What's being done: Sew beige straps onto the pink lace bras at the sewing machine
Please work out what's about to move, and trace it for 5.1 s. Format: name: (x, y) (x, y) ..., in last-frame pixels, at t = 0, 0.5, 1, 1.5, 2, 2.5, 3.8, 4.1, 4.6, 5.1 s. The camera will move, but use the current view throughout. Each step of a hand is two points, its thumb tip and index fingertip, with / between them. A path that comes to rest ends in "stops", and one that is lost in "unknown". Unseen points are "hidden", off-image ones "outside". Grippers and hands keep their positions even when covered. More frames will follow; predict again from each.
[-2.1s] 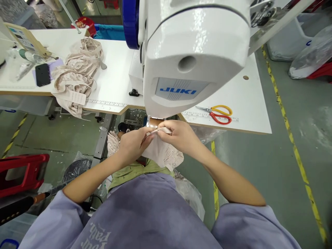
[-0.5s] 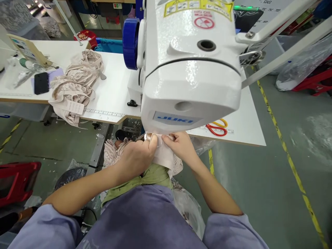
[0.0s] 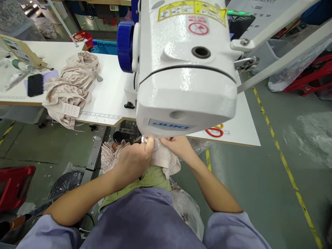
pink lace bra with beige strap: (162, 157) (162, 156) (164, 156) (162, 156) (153, 168) (128, 171) (153, 166) (154, 167) (149, 171) (147, 165)
red and yellow scissors: (213, 130) (213, 130) (213, 130) (213, 130) (213, 130) (213, 130) (213, 130) (209, 127) (166, 183) (147, 175)
left hand: (145, 149)/(149, 143) (145, 148)/(150, 141) (145, 149)/(150, 138) (143, 150)/(147, 139) (143, 165)/(144, 168) (114, 156)/(115, 158) (134, 158)/(131, 166) (140, 162)/(140, 169) (135, 159)/(139, 166) (135, 164)/(138, 168)
right hand: (161, 137)/(156, 137) (161, 136)/(156, 137) (160, 137)/(156, 135) (159, 137)/(158, 131) (150, 177)/(154, 182) (129, 154)/(131, 152) (180, 143)/(172, 136) (216, 130)/(212, 123) (170, 190)/(170, 178) (152, 177)/(150, 167)

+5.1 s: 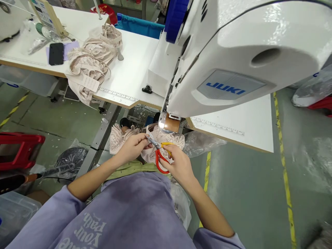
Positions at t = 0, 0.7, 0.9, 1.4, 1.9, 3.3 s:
pink lace bra with beige strap: (161, 144) (160, 144) (160, 144) (161, 147) (166, 148) (177, 135)
red and yellow scissors: (160, 152) (162, 154) (162, 153) (178, 159) (224, 121) (225, 124)
left hand: (149, 141)/(151, 145) (153, 138)/(152, 144) (151, 138)/(150, 146) (147, 134)/(149, 137) (150, 134)/(151, 136) (168, 127)/(168, 122)
right hand: (162, 157)/(161, 147) (162, 160)/(163, 149) (162, 159)/(163, 149) (179, 162)/(178, 155) (211, 129)/(210, 124) (179, 111)/(181, 114)

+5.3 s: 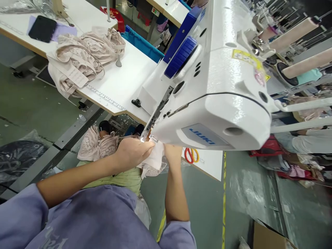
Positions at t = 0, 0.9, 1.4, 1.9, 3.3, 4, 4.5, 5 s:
pink lace bra with beige strap: (153, 158) (150, 167) (150, 171) (128, 162) (129, 187) (134, 179) (143, 171) (141, 166)
left hand: (150, 146)/(150, 147) (139, 172)/(141, 164) (135, 175)/(131, 178) (119, 145)/(112, 143) (148, 174)/(134, 177) (142, 170)/(130, 175) (145, 162)/(150, 155) (148, 151)/(152, 147)
right hand: (163, 136)/(158, 132) (141, 183)/(138, 181) (143, 188)/(138, 182) (153, 190)/(153, 195) (148, 172)/(146, 173) (149, 176)/(144, 173) (163, 152)/(155, 150) (163, 132)/(162, 131)

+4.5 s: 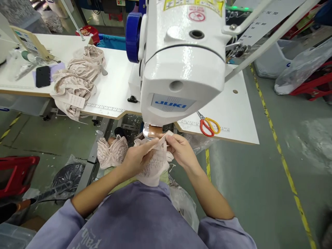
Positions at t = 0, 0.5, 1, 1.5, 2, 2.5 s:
pink lace bra with beige strap: (154, 160) (151, 156) (154, 153) (154, 152) (155, 151) (156, 147)
left hand: (153, 151)/(157, 143) (152, 141)/(156, 136) (153, 138)/(159, 134) (154, 135)/(157, 131) (154, 135)/(158, 131) (150, 137)/(153, 134)
right hand: (166, 136)/(160, 138) (161, 118)/(161, 117) (158, 118)/(159, 117) (160, 118)/(160, 121) (159, 118)/(161, 122) (159, 115)/(159, 115)

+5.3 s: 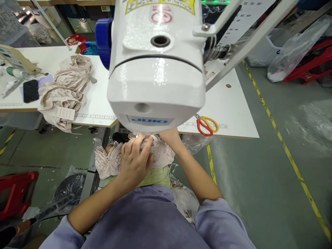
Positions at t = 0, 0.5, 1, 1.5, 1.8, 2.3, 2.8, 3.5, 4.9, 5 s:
pink lace bra with beige strap: (157, 152) (149, 152) (148, 153) (147, 153) (151, 182) (142, 172) (142, 171) (145, 163) (141, 162) (141, 160)
left hand: (149, 153)/(151, 139) (137, 142)/(135, 136) (137, 144)/(132, 140) (130, 143)/(131, 142) (144, 173)/(143, 182) (33, 135)/(34, 138) (131, 163)/(130, 167) (143, 170)/(148, 172) (129, 167)/(134, 158) (128, 164)/(131, 157)

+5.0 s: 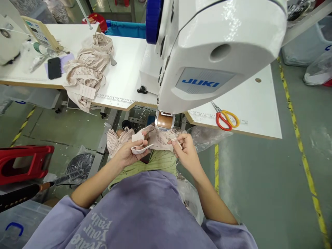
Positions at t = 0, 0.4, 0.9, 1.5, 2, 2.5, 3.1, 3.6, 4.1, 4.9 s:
pink lace bra with beige strap: (157, 140) (158, 140) (158, 139) (160, 140) (162, 138) stops
left hand: (145, 141)/(147, 136) (151, 144)/(150, 145) (158, 144)/(158, 141) (162, 152)/(160, 153) (161, 147)/(159, 148) (164, 149)/(165, 147) (166, 146)/(164, 149) (167, 144)/(164, 149) (167, 147)/(162, 152) (169, 143)/(162, 149)
right hand: (173, 141)/(176, 140) (172, 144)/(172, 144) (161, 146)/(157, 144) (165, 151)/(163, 153) (168, 148)/(165, 149) (172, 150)/(172, 147) (170, 147)/(170, 150) (172, 146)/(171, 148) (171, 147)/(168, 149) (167, 145)/(166, 147)

